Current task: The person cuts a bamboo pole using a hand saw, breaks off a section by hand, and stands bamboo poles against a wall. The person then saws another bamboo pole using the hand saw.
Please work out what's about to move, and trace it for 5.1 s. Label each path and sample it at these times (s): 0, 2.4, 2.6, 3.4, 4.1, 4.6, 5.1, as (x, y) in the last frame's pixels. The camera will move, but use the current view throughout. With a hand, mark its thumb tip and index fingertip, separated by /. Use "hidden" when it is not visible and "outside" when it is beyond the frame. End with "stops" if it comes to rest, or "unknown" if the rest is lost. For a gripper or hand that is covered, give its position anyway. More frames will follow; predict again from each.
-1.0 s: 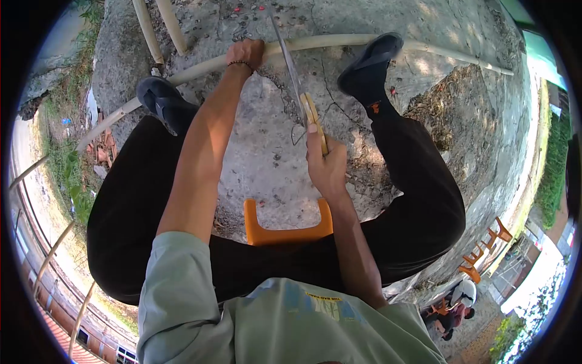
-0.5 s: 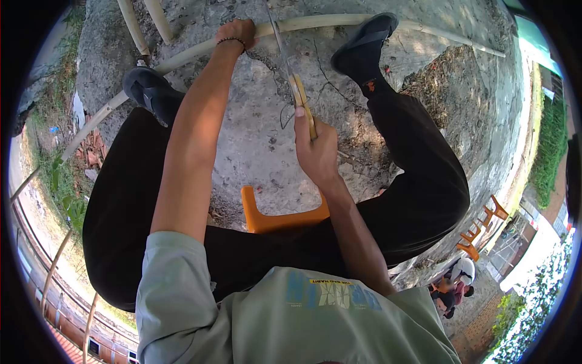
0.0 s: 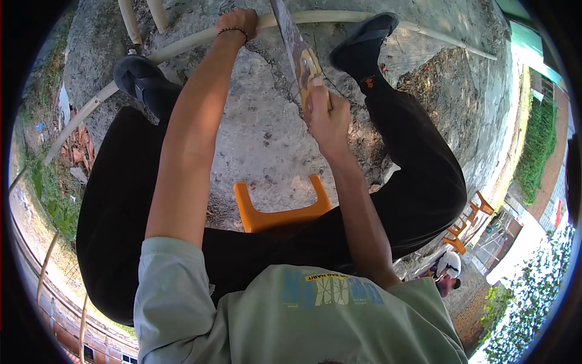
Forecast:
hand saw with yellow handle: (299, 53) hidden (305, 67) (297, 72) (291, 45) (286, 26) (292, 46)

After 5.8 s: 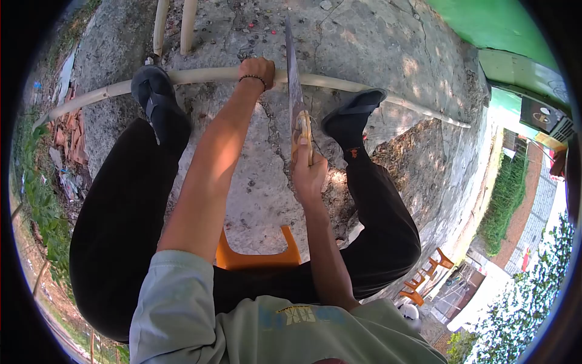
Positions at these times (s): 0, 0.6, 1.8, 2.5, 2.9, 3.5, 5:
hand saw with yellow handle: (297, 102) (302, 147) (309, 155) (311, 142) (305, 148) (295, 96) (295, 94)
left hand: (272, 79)/(265, 69) (270, 80)/(263, 70) (235, 68)/(239, 45) (256, 80)/(252, 74) (256, 87)/(251, 78) (254, 84)/(250, 77) (273, 85)/(270, 74)
right hand: (303, 138)/(296, 161) (313, 196)/(307, 217) (308, 187)/(301, 201) (314, 188)/(307, 208) (307, 188)/(301, 207) (295, 132)/(291, 150) (297, 127)/(296, 152)

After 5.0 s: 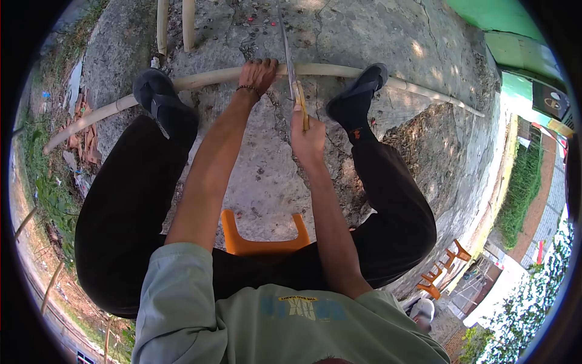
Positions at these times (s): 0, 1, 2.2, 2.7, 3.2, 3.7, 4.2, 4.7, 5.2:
hand saw with yellow handle: (293, 77) (306, 105) (306, 107) (295, 77) (297, 78) (299, 81) (301, 108) (304, 90) (301, 81)
right hand: (297, 109)/(298, 133) (311, 132)/(309, 155) (320, 138)/(315, 161) (301, 99)/(297, 120) (304, 101)/(303, 124) (307, 109)/(301, 123) (304, 143)/(303, 164) (315, 120)/(313, 142) (309, 112)/(308, 134)

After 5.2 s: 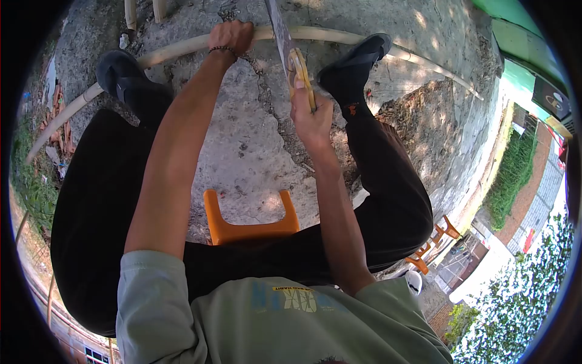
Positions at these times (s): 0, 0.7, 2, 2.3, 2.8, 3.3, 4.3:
hand saw with yellow handle: (287, 47) (289, 86) (292, 93) (283, 30) (285, 46) (284, 61) (279, 40)
right hand: (297, 83)/(295, 110) (298, 130)/(293, 153) (300, 132)/(295, 153) (294, 63)/(291, 88) (296, 75)/(291, 100) (290, 102)/(285, 125) (287, 75)/(286, 104)

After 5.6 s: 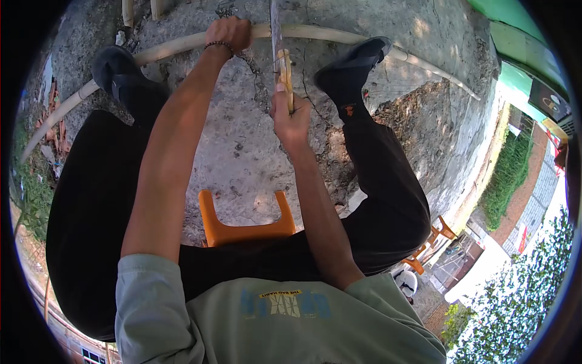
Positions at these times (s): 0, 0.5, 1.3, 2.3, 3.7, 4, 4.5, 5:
hand saw with yellow handle: (279, 50) (296, 48) (291, 34) (276, 52) (271, 58) (269, 67) (265, 35) (267, 34)
left hand: (250, 33)/(244, 24) (221, 79)/(228, 38) (248, 37)/(243, 29) (236, 32)/(237, 21) stops
right hand: (279, 84)/(276, 109) (296, 81)/(284, 97) (293, 80)/(283, 98) (280, 100)/(275, 122) (279, 108)/(278, 136) (270, 117)/(272, 143) (274, 68)/(272, 100) (279, 64)/(279, 95)

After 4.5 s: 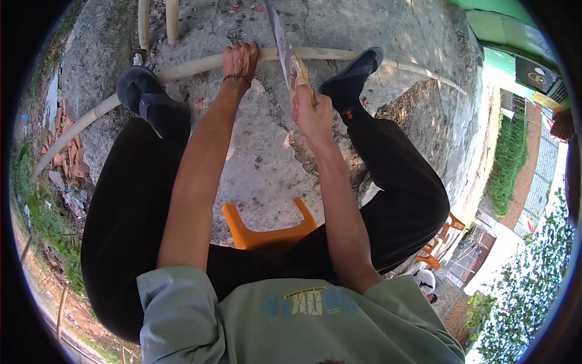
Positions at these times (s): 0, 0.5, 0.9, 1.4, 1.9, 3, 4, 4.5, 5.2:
hand saw with yellow handle: (287, 56) (287, 55) (287, 65) (285, 54) (283, 69) (293, 88) (300, 103) (299, 104) (295, 105)
left hand: (250, 51)/(249, 48) (249, 51)/(249, 47) (251, 51)/(251, 48) (250, 50)/(250, 46) (250, 49)/(251, 42) (246, 52)/(249, 43) (252, 54)/(250, 47) (243, 62)/(241, 58) (252, 58)/(247, 59)
right hand: (297, 82)/(298, 109) (299, 79)/(302, 105) (297, 92)/(295, 118) (298, 71)/(301, 96) (293, 95)/(294, 119) (310, 116)/(309, 145) (323, 131)/(323, 161) (312, 141)/(309, 165) (303, 133)/(302, 160)

